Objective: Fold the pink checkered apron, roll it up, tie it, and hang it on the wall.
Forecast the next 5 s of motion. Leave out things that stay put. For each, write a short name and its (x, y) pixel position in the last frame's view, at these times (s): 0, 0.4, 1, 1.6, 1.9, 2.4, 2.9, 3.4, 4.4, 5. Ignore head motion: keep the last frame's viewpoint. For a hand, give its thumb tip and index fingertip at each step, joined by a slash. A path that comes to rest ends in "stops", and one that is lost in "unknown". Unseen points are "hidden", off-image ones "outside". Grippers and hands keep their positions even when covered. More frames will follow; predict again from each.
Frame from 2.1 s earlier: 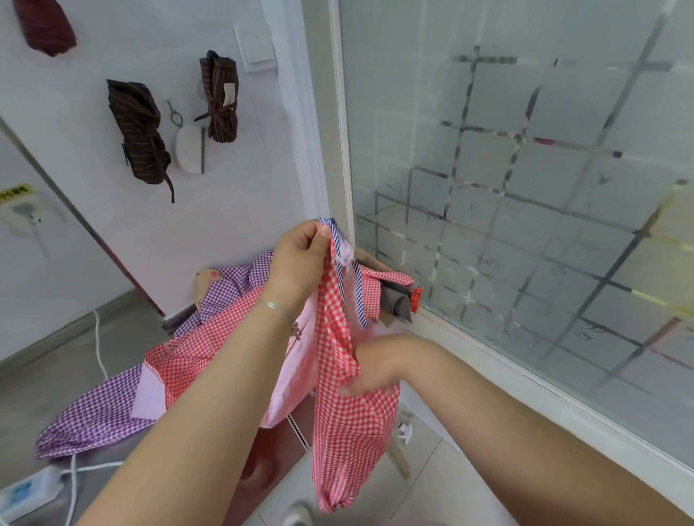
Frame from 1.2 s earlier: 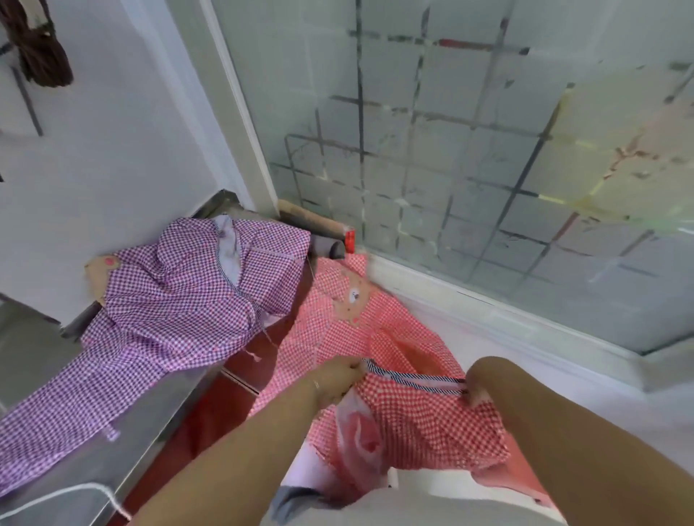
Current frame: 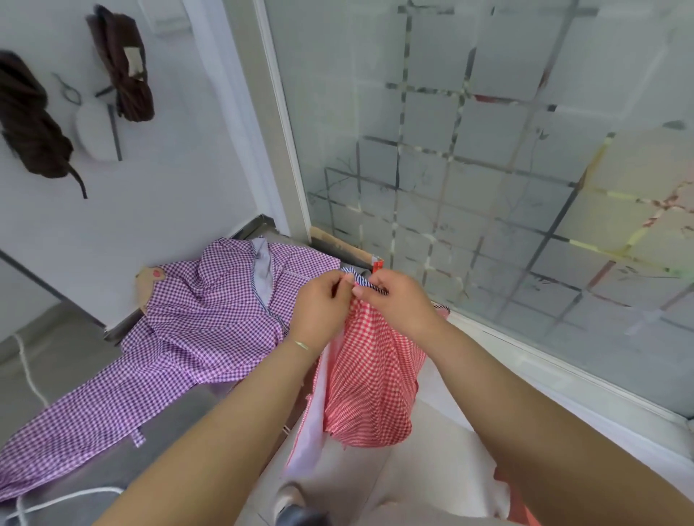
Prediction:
pink checkered apron: (367, 369) (347, 368) (369, 356) (393, 309) (392, 304) (372, 311) (355, 337) (360, 367) (397, 306) (385, 312)
left hand: (350, 273)/(352, 295) (337, 273)/(330, 267) (341, 278)/(329, 296) (357, 316)/(336, 327) (327, 307)/(320, 318) (295, 297)/(295, 304) (314, 280)/(316, 296) (342, 268)/(331, 265) (346, 311)/(347, 326) (336, 312)/(324, 305)
right hand: (351, 286)/(364, 297) (340, 270)/(349, 284) (324, 230)/(325, 239) (395, 129)/(397, 145) (411, 100)/(410, 117) (431, 128)/(426, 147) (403, 193)/(402, 199) (335, 225)/(342, 236) (373, 143)/(378, 151) (366, 124)/(372, 139)

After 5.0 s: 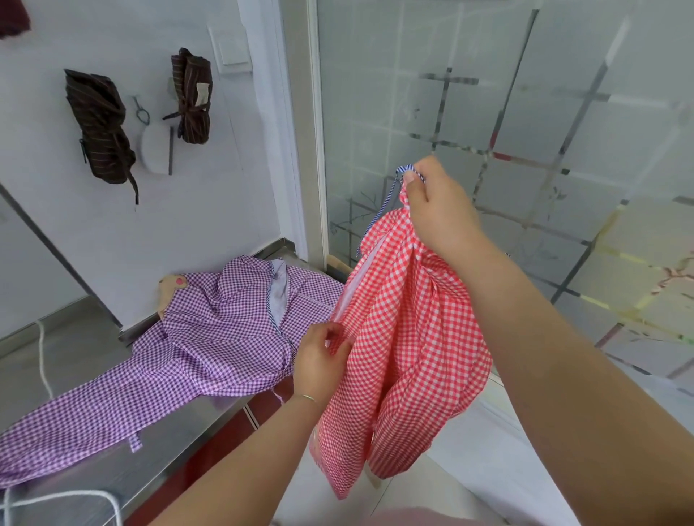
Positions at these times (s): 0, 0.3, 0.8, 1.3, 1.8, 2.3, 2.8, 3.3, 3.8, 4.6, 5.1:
pink checkered apron: (403, 342) (403, 341) (422, 343) (387, 359) (405, 377) (289, 381) (224, 342) (206, 355) (186, 351) (237, 327) (263, 295)
left hand: (353, 337)/(342, 330) (352, 336)/(339, 335) (335, 367)/(325, 374) (279, 345)/(278, 334) (278, 440)/(283, 440) (129, 370)/(133, 368) (115, 354)/(117, 360) (83, 369)/(83, 385) (45, 362)/(45, 367) (230, 329)/(235, 300) (235, 331)/(236, 293)
right hand: (409, 170)/(410, 183) (409, 170)/(411, 184) (478, 168)/(478, 176) (486, 239)/(490, 244) (475, 269)/(479, 274) (367, 256)/(377, 260) (274, 243)/(286, 249) (264, 264)/(271, 264) (235, 267)/(241, 264) (264, 246)/(270, 245) (316, 196)/(323, 198)

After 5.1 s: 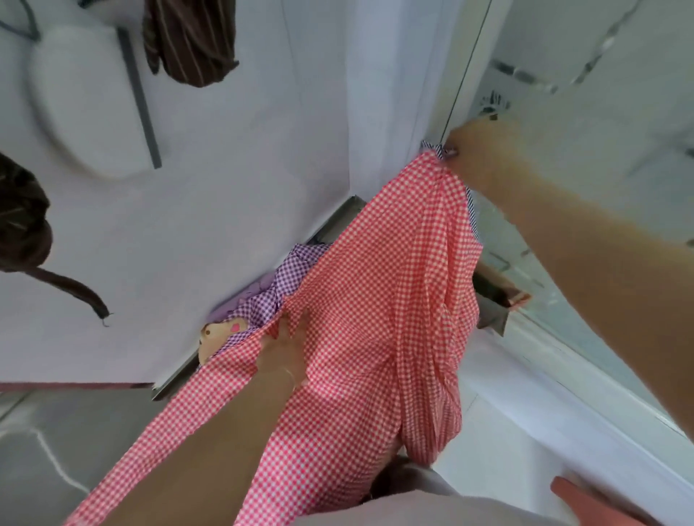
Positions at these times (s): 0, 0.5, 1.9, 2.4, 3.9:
pink checkered apron: (358, 342) (364, 336) (337, 359) (329, 355) (357, 355)
left hand: (312, 375)/(302, 309) (348, 316)/(353, 284) (319, 375)/(335, 373) (284, 351)/(248, 346) (342, 386)/(308, 335)
right hand: (448, 154)/(457, 152) (436, 175)/(441, 158) (352, 292)/(338, 294) (349, 321)/(355, 292) (484, 261)/(476, 277)

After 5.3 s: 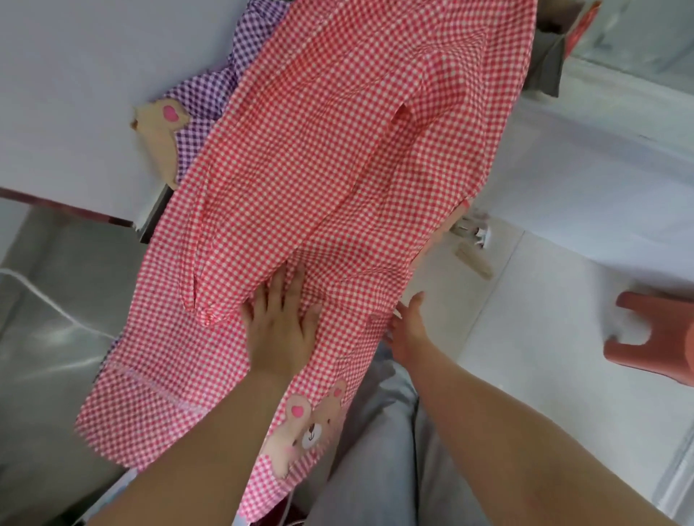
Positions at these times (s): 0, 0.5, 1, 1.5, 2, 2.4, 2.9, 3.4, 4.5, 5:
pink checkered apron: (314, 206) (326, 241) (322, 284) (255, 243) (266, 205) (270, 204) (252, 195) (263, 190) (278, 206) (321, 178)
left hand: (314, 298)/(296, 270) (312, 302)/(290, 266) (357, 430)/(337, 365) (178, 372)/(196, 342) (183, 310)/(199, 306) (144, 353)/(149, 341) (189, 246)/(172, 231) (181, 200)/(188, 204) (311, 198)/(282, 166) (342, 152)/(324, 95)
right hand: (421, 294)/(389, 303) (398, 361)/(395, 355) (372, 378)/(389, 335) (273, 324)/(259, 277) (290, 206)/(284, 163) (285, 230)/(284, 199) (254, 186)/(249, 180) (262, 78)/(275, 84) (284, 142)/(265, 119) (368, 94)/(356, 80)

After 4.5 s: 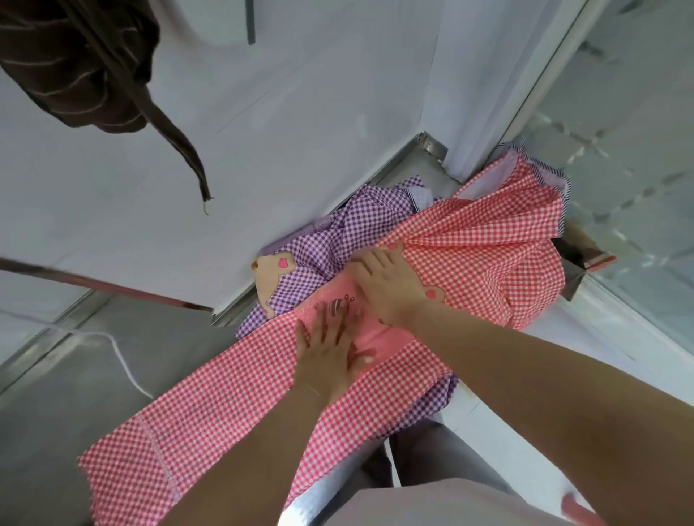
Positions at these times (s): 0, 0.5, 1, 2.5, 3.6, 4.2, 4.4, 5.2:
pink checkered apron: (342, 342) (380, 325) (400, 311) (430, 286) (422, 289) (424, 298) (427, 310) (346, 338)
left hand: (372, 350)/(353, 306) (402, 312)/(402, 265) (399, 314)/(401, 258) (412, 223)/(415, 227) (483, 312)/(475, 271) (485, 307)/(469, 261) (474, 274)/(469, 289) (427, 353)/(430, 340)
right hand: (362, 292)/(352, 269) (435, 276)/(427, 256) (533, 197)/(536, 158) (531, 138)/(530, 135) (576, 276)/(562, 283) (562, 335)/(551, 331) (526, 290)/(517, 284) (434, 247)/(427, 265)

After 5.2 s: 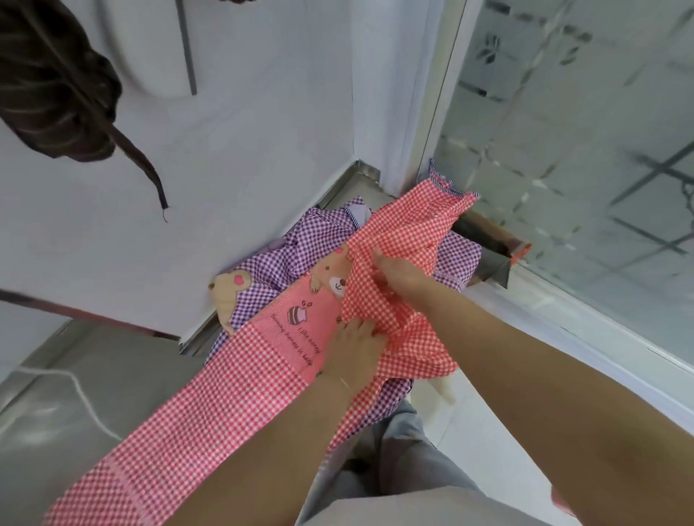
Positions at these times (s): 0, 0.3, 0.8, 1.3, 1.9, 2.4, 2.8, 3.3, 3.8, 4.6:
pink checkered apron: (309, 342) (311, 342) (285, 362) (283, 369) (292, 362) (316, 331) (324, 331) stops
left hand: (382, 343)/(385, 332) (323, 340)/(325, 317) (211, 397)/(179, 370) (212, 345)/(218, 343) (333, 377)/(325, 342) (302, 349)/(289, 321) (308, 345)/(286, 325) (326, 316)/(287, 318) (327, 318)/(287, 319) (327, 316)/(284, 314)
right hand: (373, 248)/(373, 267) (391, 277)/(383, 308) (280, 328)/(285, 326) (333, 349)/(330, 317) (358, 357)/(353, 333) (384, 292)/(372, 269) (416, 237)/(408, 220) (448, 200)/(453, 190) (437, 212)/(430, 205) (403, 169)/(399, 166)

